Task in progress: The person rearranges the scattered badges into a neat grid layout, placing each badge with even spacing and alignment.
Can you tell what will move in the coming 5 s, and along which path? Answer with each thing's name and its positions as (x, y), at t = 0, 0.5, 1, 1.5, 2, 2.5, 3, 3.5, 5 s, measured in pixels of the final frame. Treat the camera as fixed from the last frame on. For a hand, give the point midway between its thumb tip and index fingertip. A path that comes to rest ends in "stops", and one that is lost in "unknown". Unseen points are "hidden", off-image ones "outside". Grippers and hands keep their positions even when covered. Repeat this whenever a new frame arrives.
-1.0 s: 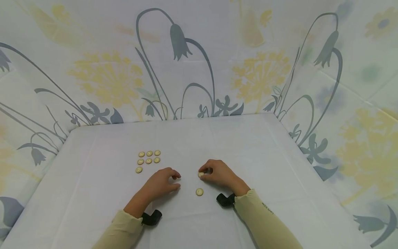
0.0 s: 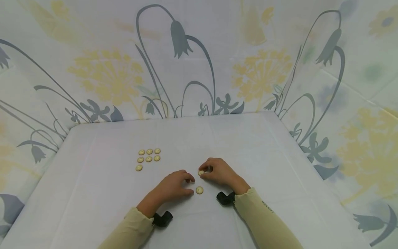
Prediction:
round cream badge: (200, 190) (200, 190) (200, 189) (198, 189) (198, 188) (193, 185) (183, 181) (173, 177) (152, 167)
left hand: (195, 187) (200, 189) (202, 190) (201, 189) (200, 188) (195, 185) (186, 182) (176, 179) (155, 167)

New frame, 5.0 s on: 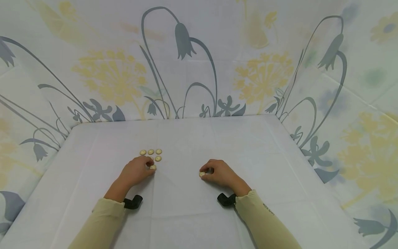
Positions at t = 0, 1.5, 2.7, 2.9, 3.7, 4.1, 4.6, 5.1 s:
round cream badge: (202, 174) (202, 175) (177, 166) (173, 164) (159, 163) stops
right hand: (203, 174) (203, 176) (179, 167) (175, 165) (161, 163) (158, 165) stops

